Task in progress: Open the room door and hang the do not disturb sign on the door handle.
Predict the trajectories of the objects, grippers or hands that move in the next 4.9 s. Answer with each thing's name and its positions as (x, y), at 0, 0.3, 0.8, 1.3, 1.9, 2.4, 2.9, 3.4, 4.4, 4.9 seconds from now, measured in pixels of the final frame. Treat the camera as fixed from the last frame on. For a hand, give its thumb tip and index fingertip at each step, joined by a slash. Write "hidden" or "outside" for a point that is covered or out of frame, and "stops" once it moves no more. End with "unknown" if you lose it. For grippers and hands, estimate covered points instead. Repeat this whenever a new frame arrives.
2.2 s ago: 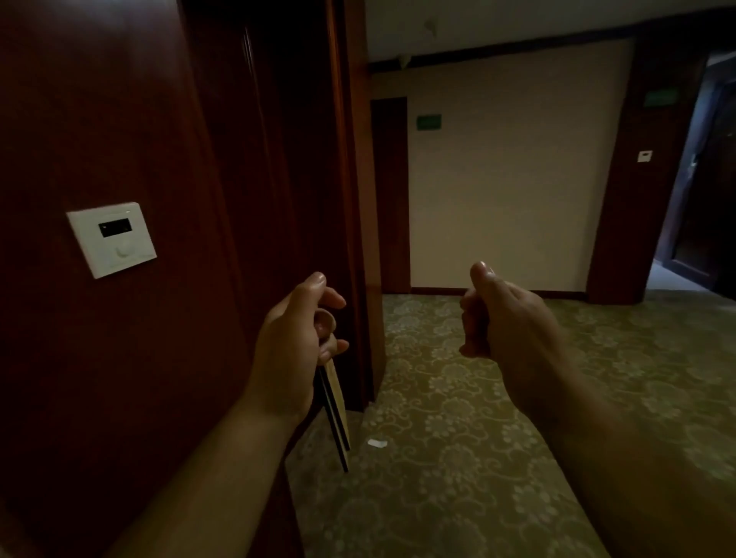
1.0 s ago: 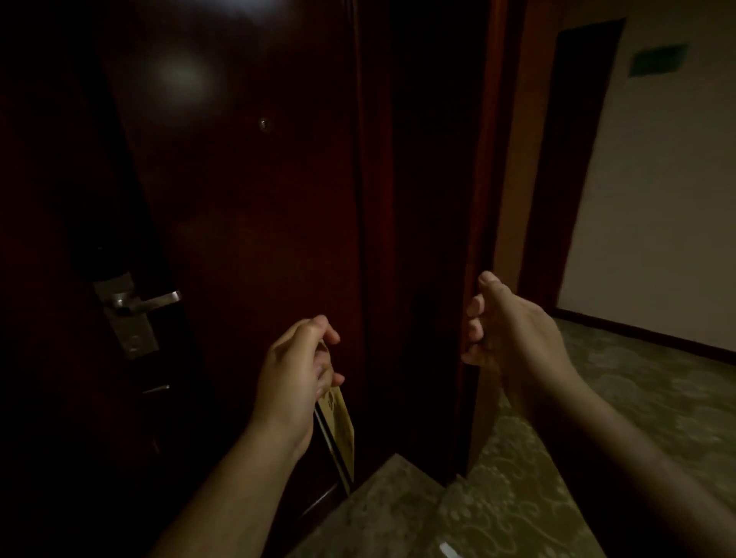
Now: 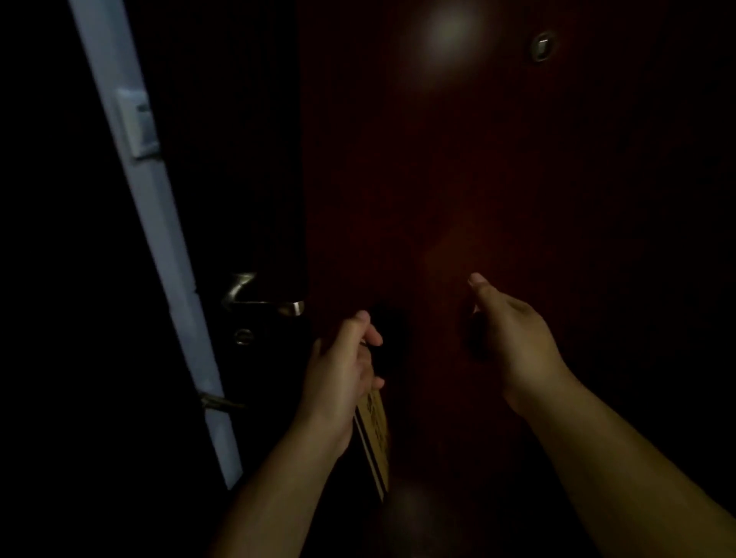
dark red wooden door with lever handle: (403, 253) (403, 253) (400, 239) (383, 211) (384, 195) (411, 184) (455, 182) (497, 197) (530, 211) (533, 224)
tan do not disturb door hanger: (375, 431) (354, 408) hidden hidden hidden (343, 234) (379, 213) (398, 206) (427, 200) (426, 196)
tan door hanger sign: (367, 446) (354, 428) hidden hidden hidden (340, 236) (376, 214) (395, 206) (424, 200) (424, 196)
left hand: (362, 314)/(380, 343) (321, 300)/(329, 306) (291, 279)/(323, 300) (282, 232)/(304, 251) (304, 203)/(323, 218) (336, 191)/(347, 205) (387, 180)/(395, 191) (421, 179)/(425, 192) (448, 178)/(451, 187) (450, 176)/(451, 185)
right hand: (475, 275)/(452, 293) (392, 254)/(384, 286) (369, 244)/(356, 262) (358, 220)/(357, 231) (342, 199)/(339, 211) (381, 185)/(380, 196) (406, 188)/(408, 188) (438, 184)/(437, 185) (460, 185)/(458, 187) (461, 185)/(462, 186)

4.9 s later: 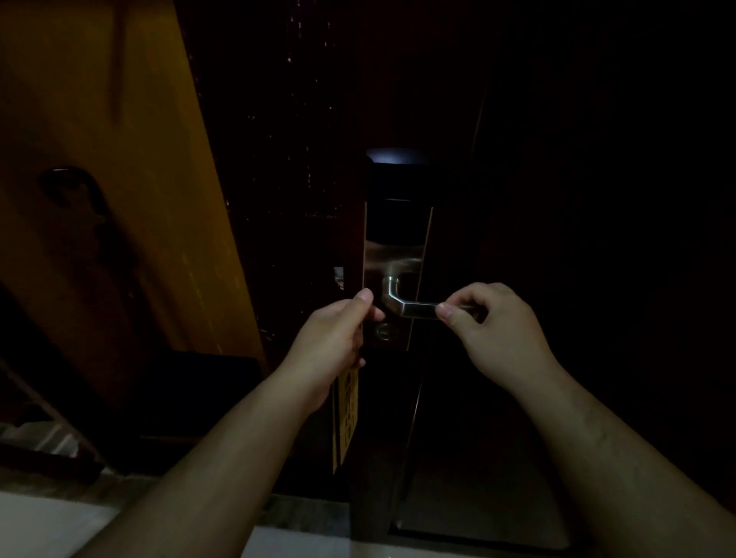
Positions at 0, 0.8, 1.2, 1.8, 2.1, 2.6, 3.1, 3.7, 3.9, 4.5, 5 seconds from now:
dark red wooden door with lever handle: (535, 276) (523, 286) (523, 286) (523, 286) (523, 286) (523, 286) (523, 286) (523, 286) (523, 286) (533, 289) (516, 273)
tan do not disturb door hanger: (347, 408) (460, 417) (487, 404) (479, 383) (499, 348) (471, 361) (410, 361) (384, 349) (385, 344) (392, 342) (417, 337)
tan door hanger sign: (337, 414) (447, 446) (476, 438) (419, 418) (395, 409) (381, 398) (345, 399) (310, 405) (313, 408) (355, 410) (411, 388)
left hand: (365, 292)/(387, 315) (376, 308)/(416, 322) (380, 308)/(419, 323) (371, 308)/(411, 305) (359, 309)/(391, 306) (355, 312)/(381, 315) (326, 310)/(351, 319) (298, 318)/(324, 327) (307, 322)/(330, 329) (364, 311)/(392, 335) (398, 280)/(418, 309)
right hand: (440, 305)/(443, 304) (476, 385)/(474, 349) (479, 450)/(473, 347) (474, 431)/(480, 336) (479, 388)/(502, 309) (457, 395)/(471, 327) (390, 388)/(417, 323) (401, 343)/(395, 352) (401, 341)/(401, 333) (456, 330)/(471, 298) (485, 286)/(466, 307)

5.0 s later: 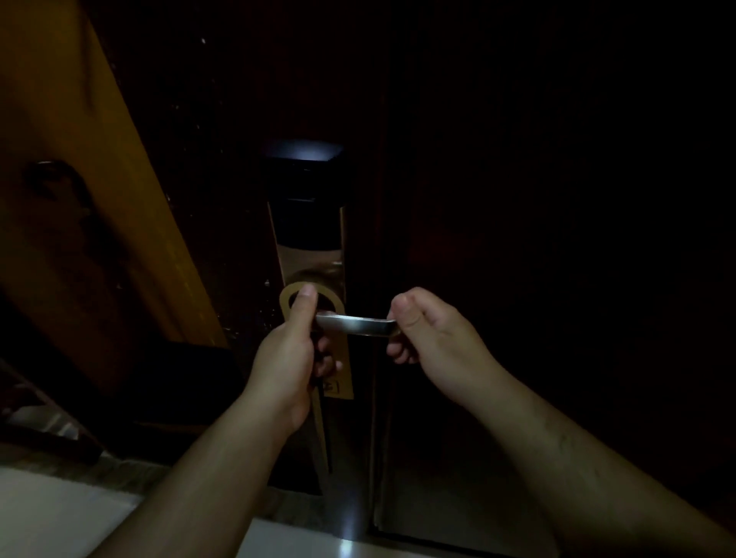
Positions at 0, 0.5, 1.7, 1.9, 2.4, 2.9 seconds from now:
dark red wooden door with lever handle: (483, 276) (453, 268) (422, 263) (419, 277) (457, 338) (615, 431)
tan do not disturb door hanger: (332, 351) (332, 346) (360, 441) (363, 501) outside outside
tan door hanger sign: (319, 408) (320, 403) (383, 537) outside outside outside
left hand: (310, 287)/(342, 318) (313, 291)/(335, 313) (309, 370)/(329, 417) (303, 429)/(331, 469) outside unknown
right hand: (400, 297)/(384, 320) (391, 306)/(389, 327) (434, 386)/(428, 420) (460, 442)/(453, 479) outside unknown

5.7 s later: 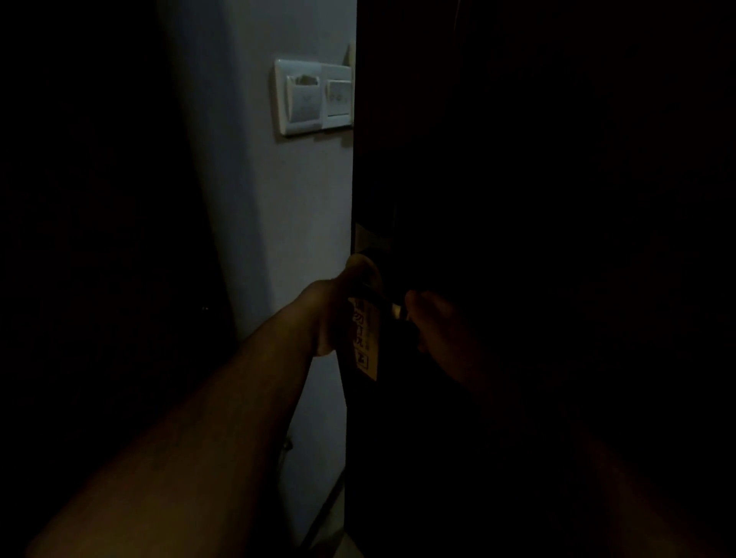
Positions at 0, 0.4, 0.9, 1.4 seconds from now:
dark red wooden door with lever handle: (523, 276) (511, 313) (490, 337) (477, 353)
tan do not disturb door hanger: (366, 323) (343, 351) (315, 380) (280, 411)
tan door hanger sign: hidden hidden (291, 483) (245, 525)
left hand: (356, 257)/(363, 286) (329, 282)/(339, 320) (292, 304)/(305, 347) (266, 328)/(271, 380)
right hand: (410, 289)/(402, 312) (381, 312)/(371, 322) (352, 340)/(347, 369) (329, 370)/(328, 396)

